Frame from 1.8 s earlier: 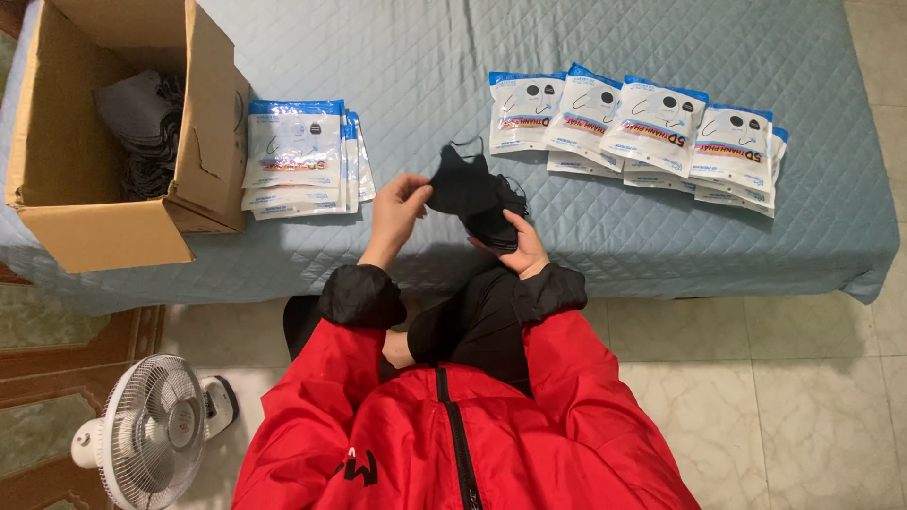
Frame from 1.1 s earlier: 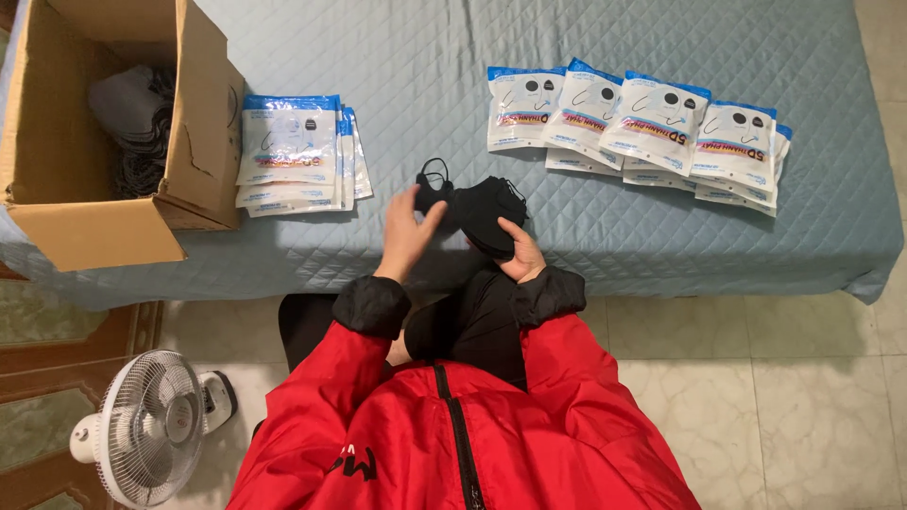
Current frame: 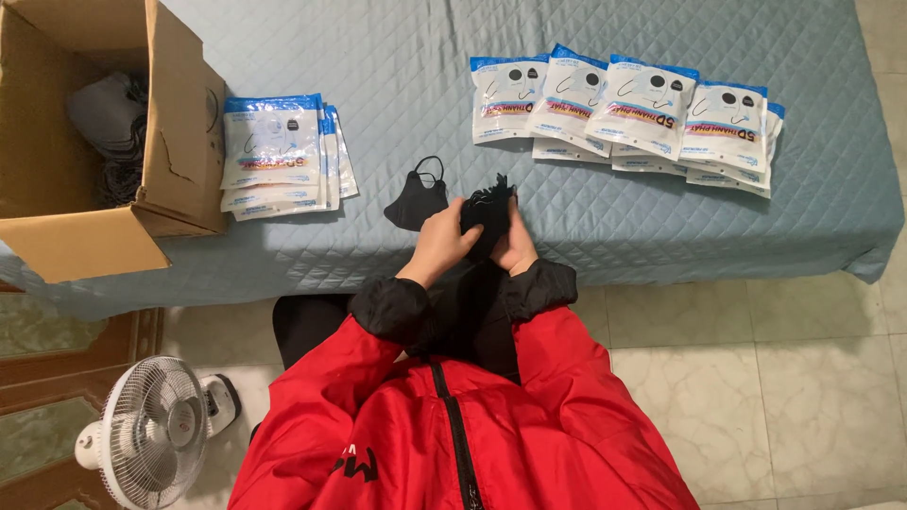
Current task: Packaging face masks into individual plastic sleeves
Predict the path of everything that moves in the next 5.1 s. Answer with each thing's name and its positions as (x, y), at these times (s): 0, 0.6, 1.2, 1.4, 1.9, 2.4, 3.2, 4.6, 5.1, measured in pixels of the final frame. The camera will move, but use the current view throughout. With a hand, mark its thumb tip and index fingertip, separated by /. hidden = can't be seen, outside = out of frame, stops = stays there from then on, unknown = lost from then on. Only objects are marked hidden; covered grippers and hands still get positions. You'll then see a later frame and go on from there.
stack of black face masks: (486, 217) (478, 224) (485, 218) (484, 220) (484, 225) (497, 209) (478, 220) (503, 198) (492, 203)
black face mask: hidden hidden hidden (478, 216) (474, 209) (426, 206) (421, 199) hidden hidden
left hand: (482, 229)/(467, 210) (481, 231)/(462, 217) (462, 228)/(454, 196) (461, 235)/(451, 202) (450, 208)/(453, 196) (399, 208)/(399, 198) (450, 226)/(443, 198) (392, 199)/(389, 189) (401, 213)/(397, 200)
right hand: (508, 192)/(475, 204) (496, 214)/(473, 217) (495, 212)/(470, 212) (492, 215)/(467, 215) (485, 218)/(468, 215) (511, 210)/(496, 208) (483, 224)/(471, 213) (511, 207)/(508, 205) (505, 209)/(497, 208)

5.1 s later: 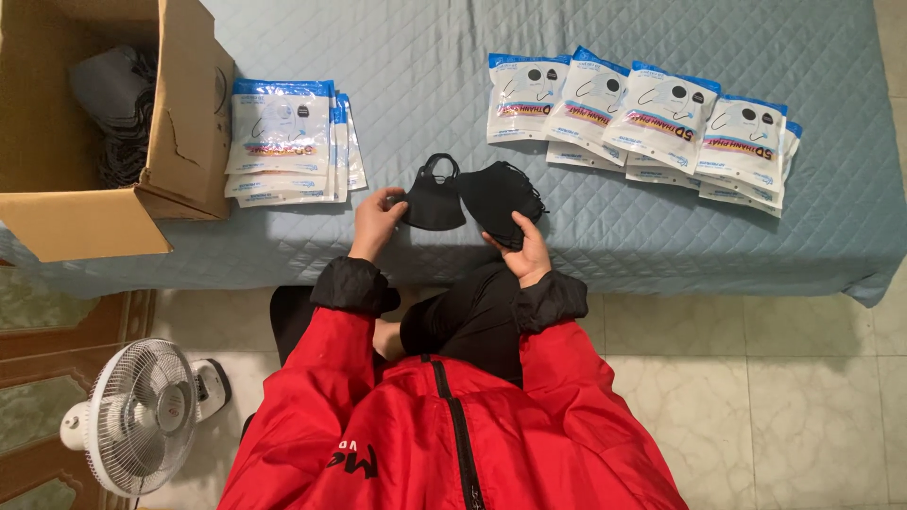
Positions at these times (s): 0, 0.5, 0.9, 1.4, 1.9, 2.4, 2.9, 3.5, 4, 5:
stack of black face masks: (500, 203) (482, 212) (483, 209) (511, 202) (507, 202) (500, 202) (495, 206) (483, 210) (494, 208) (500, 200)
black face mask: (432, 204) (418, 191) (418, 191) hidden hidden hidden hidden hidden hidden hidden
black face mask: hidden hidden (474, 219) (445, 210) (426, 211) (429, 208) (418, 195) (418, 195) (418, 195) hidden
black face mask: hidden hidden hidden hidden hidden hidden hidden hidden (464, 206) (430, 196)
left hand: (406, 207)/(403, 193) (442, 209)/(435, 189) (441, 211)/(437, 200) (418, 190)/(416, 180) (401, 205)/(401, 192) (401, 205)/(401, 194) (396, 201)/(396, 186) (439, 211)/(433, 188) (429, 209)/(429, 203) (402, 201)/(401, 188)
right hand: (513, 210)/(505, 209) (492, 217)/(484, 209) (488, 217)/(485, 210) (510, 205)/(507, 203) (514, 208)/(514, 205) (510, 208)/(506, 207) (501, 214)/(496, 207) (488, 218)/(483, 207) (495, 213)/(492, 207) (507, 208)/(506, 203)

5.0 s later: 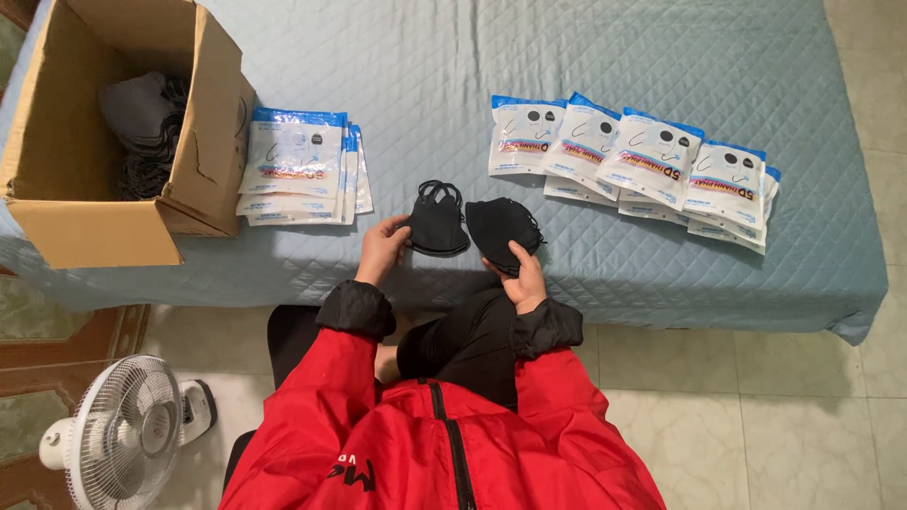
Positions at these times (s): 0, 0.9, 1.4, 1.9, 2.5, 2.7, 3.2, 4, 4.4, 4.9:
stack of black face masks: (502, 232) (481, 240) (480, 243) (492, 244) (506, 234) (504, 236) (498, 237) (486, 242) stops
black face mask: hidden hidden (478, 243) (463, 242) (434, 223) (436, 226) (434, 224) (427, 217) stops
left hand: (408, 229)/(407, 218) (436, 231)/(435, 219) (442, 239)/(436, 226) (429, 236)/(431, 229) (405, 227)/(405, 217) (405, 227)/(404, 217) (404, 227)/(404, 217) (423, 226)/(423, 213) (448, 240)/(441, 221) (449, 243)/(442, 222)
right hand: (508, 240)/(507, 235) (491, 250)/(490, 237) (486, 251)/(485, 235) (490, 249)/(488, 237) (510, 239)/(511, 234) (507, 240)/(508, 234) (508, 241)/(502, 237) (492, 246)/(488, 237) stops

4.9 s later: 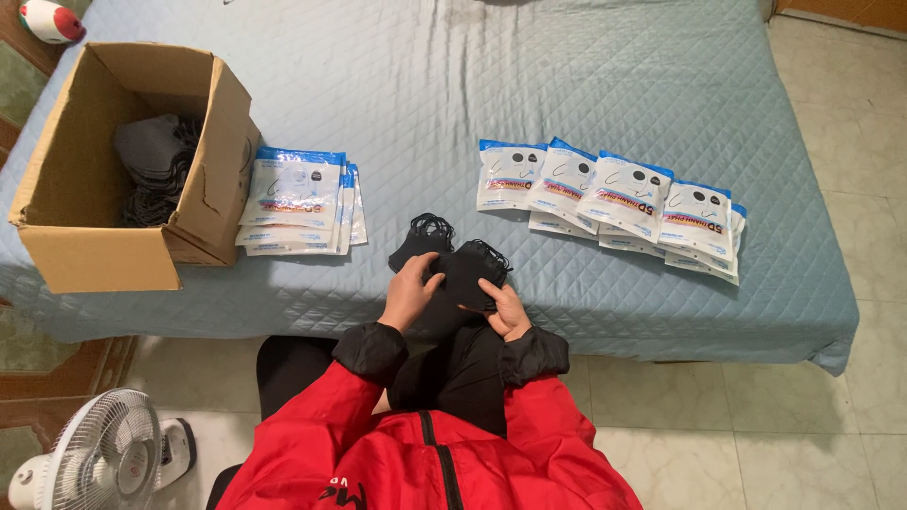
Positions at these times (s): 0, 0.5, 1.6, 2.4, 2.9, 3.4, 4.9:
stack of black face masks: (473, 276) (475, 274) (494, 264) (494, 266) (494, 265) (492, 267) (482, 275)
black face mask: hidden (469, 272) (429, 255) (431, 256) (430, 257) (430, 255) (420, 248)
left hand: (441, 274)/(434, 254) (441, 272)/(442, 264) (404, 258)/(405, 249) (403, 259)/(402, 248) (402, 259)/(402, 247) (402, 259)/(401, 248) (449, 270)/(447, 266)
right hand: (478, 282)/(473, 270) (481, 279)/(476, 268) (499, 269)/(499, 267) (499, 272)/(499, 265) (498, 273)/(498, 264) (498, 273)/(497, 265) (487, 277)/(484, 267)

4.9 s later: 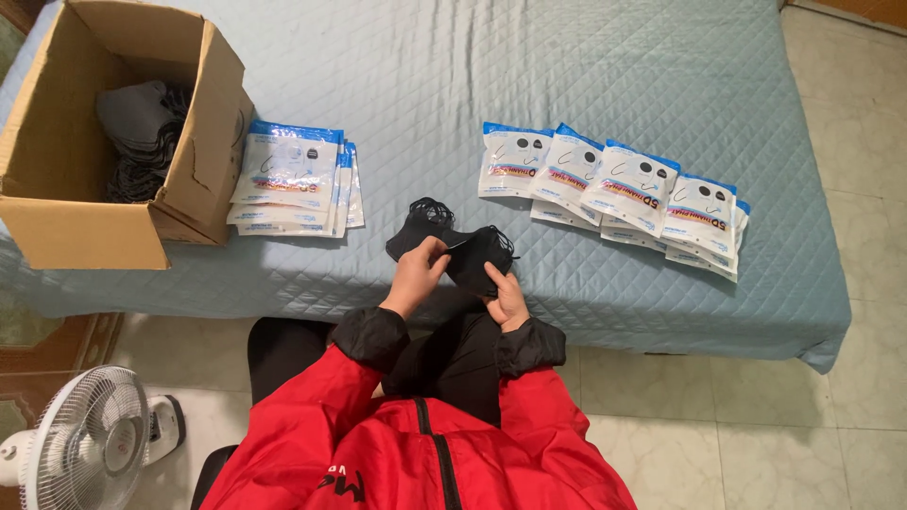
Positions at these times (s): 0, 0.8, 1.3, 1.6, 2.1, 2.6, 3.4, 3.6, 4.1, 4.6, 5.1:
black face mask: (473, 256) (425, 240) (426, 240) (426, 240) (426, 239) (425, 239) (425, 240) (420, 234) (420, 234) (420, 234) hidden
left hand: (447, 256)/(445, 252) (398, 244)/(394, 233) (399, 243)/(395, 233) (399, 243)/(395, 234) (398, 244)/(395, 235) (399, 244)/(395, 234) (398, 244)/(392, 231) (393, 242)/(387, 229) (445, 250)/(441, 226) (445, 250)/(444, 243) (428, 238)/(432, 228)

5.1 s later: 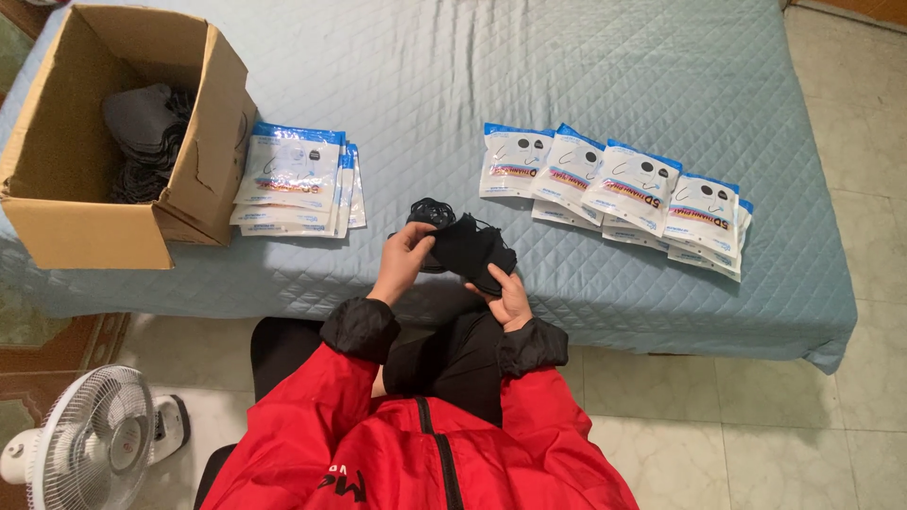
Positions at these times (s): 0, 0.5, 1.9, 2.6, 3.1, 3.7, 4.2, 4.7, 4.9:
stack of black face masks: (486, 261) (496, 254) (483, 260) (481, 262) (492, 255) (493, 254) (490, 226) stops
black face mask: (462, 246) (426, 239) (424, 238) (424, 238) hidden hidden hidden hidden hidden
black face mask: hidden hidden hidden (475, 256) (431, 227) (430, 240) stops
left hand: (431, 239)/(434, 230) (398, 243)/(395, 233) (427, 243)/(428, 225) (449, 255)/(449, 250) (403, 231)/(400, 226) (400, 245)/(398, 233) stops
right hand: (489, 265)/(485, 255) (499, 260)/(498, 256) (489, 267)/(484, 258) (487, 267)/(480, 258) (496, 261)/(496, 257) (495, 259)/(495, 255) (491, 231)/(498, 220) stops

